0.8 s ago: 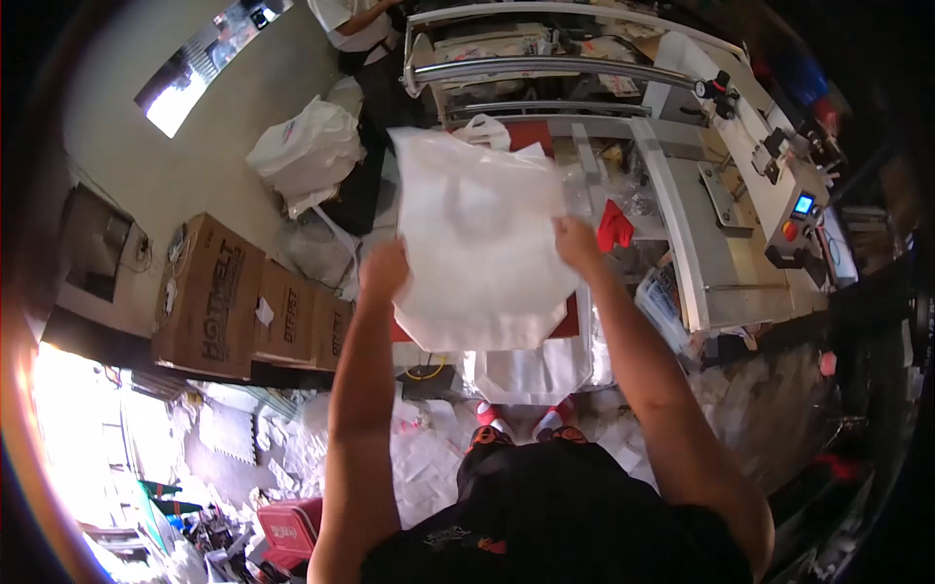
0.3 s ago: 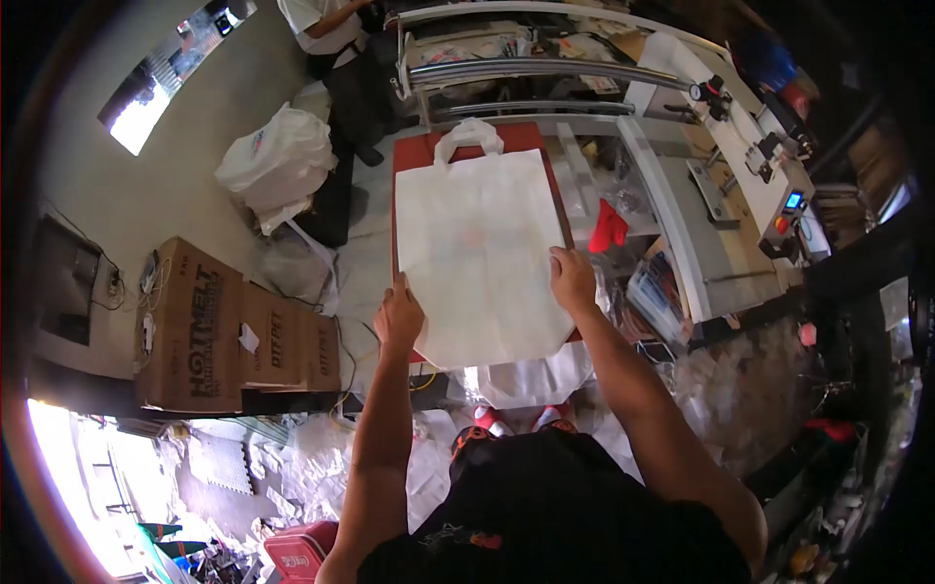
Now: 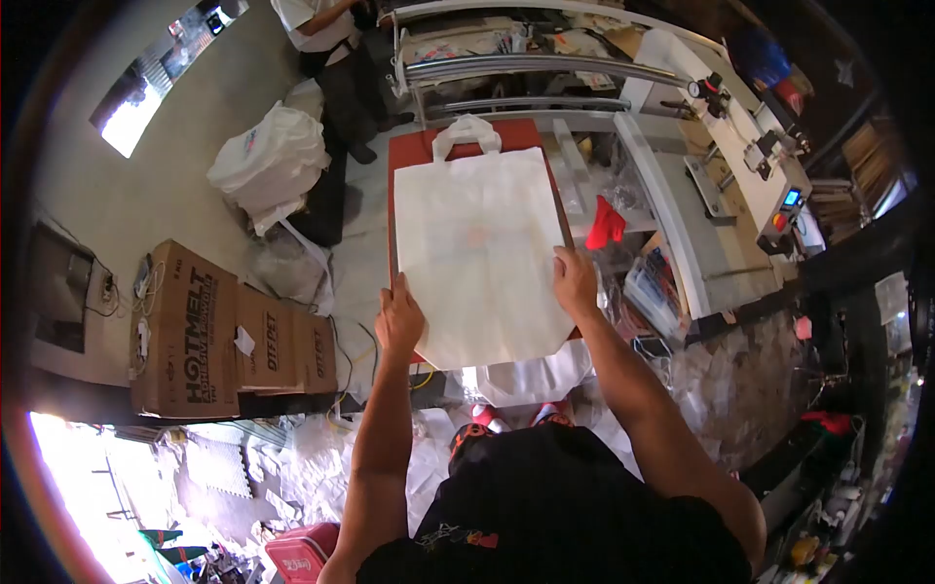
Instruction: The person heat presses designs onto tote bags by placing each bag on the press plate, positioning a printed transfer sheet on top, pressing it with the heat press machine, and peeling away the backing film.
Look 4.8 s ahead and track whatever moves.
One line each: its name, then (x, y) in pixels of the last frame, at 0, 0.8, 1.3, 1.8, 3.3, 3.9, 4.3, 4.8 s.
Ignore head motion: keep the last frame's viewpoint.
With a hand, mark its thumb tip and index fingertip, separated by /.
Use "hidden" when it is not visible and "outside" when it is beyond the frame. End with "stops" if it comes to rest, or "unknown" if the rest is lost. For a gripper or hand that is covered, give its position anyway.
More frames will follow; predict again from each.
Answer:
DepED printed transfer sheet: hidden hidden (658, 289) (658, 292) (477, 240) stops
left hand: (408, 291)/(402, 272) (461, 500)/(457, 505) (528, 465)/(525, 467) (525, 462)/(522, 464) (428, 283)/(411, 255) (429, 283)/(426, 258) stops
right hand: (557, 256)/(558, 247) (664, 301)/(666, 292) (660, 284)/(660, 279) (656, 278)/(659, 274) (525, 266)/(540, 230) (528, 267)/(536, 238) (527, 266)/(536, 238) (532, 248)/(535, 227)

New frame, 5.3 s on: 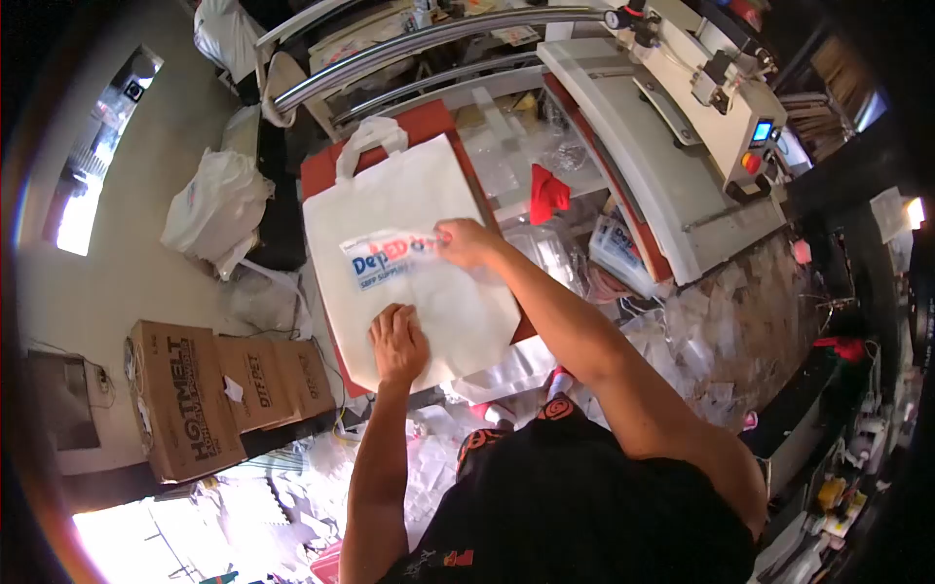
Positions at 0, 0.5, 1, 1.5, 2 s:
DepED printed transfer sheet: (397, 254) (567, 215) (626, 248) (625, 249) (635, 249)
right hand: (443, 250)/(448, 241) (572, 218)/(566, 224) (630, 251)/(636, 243) (629, 246)/(635, 232) (628, 243)/(644, 228)

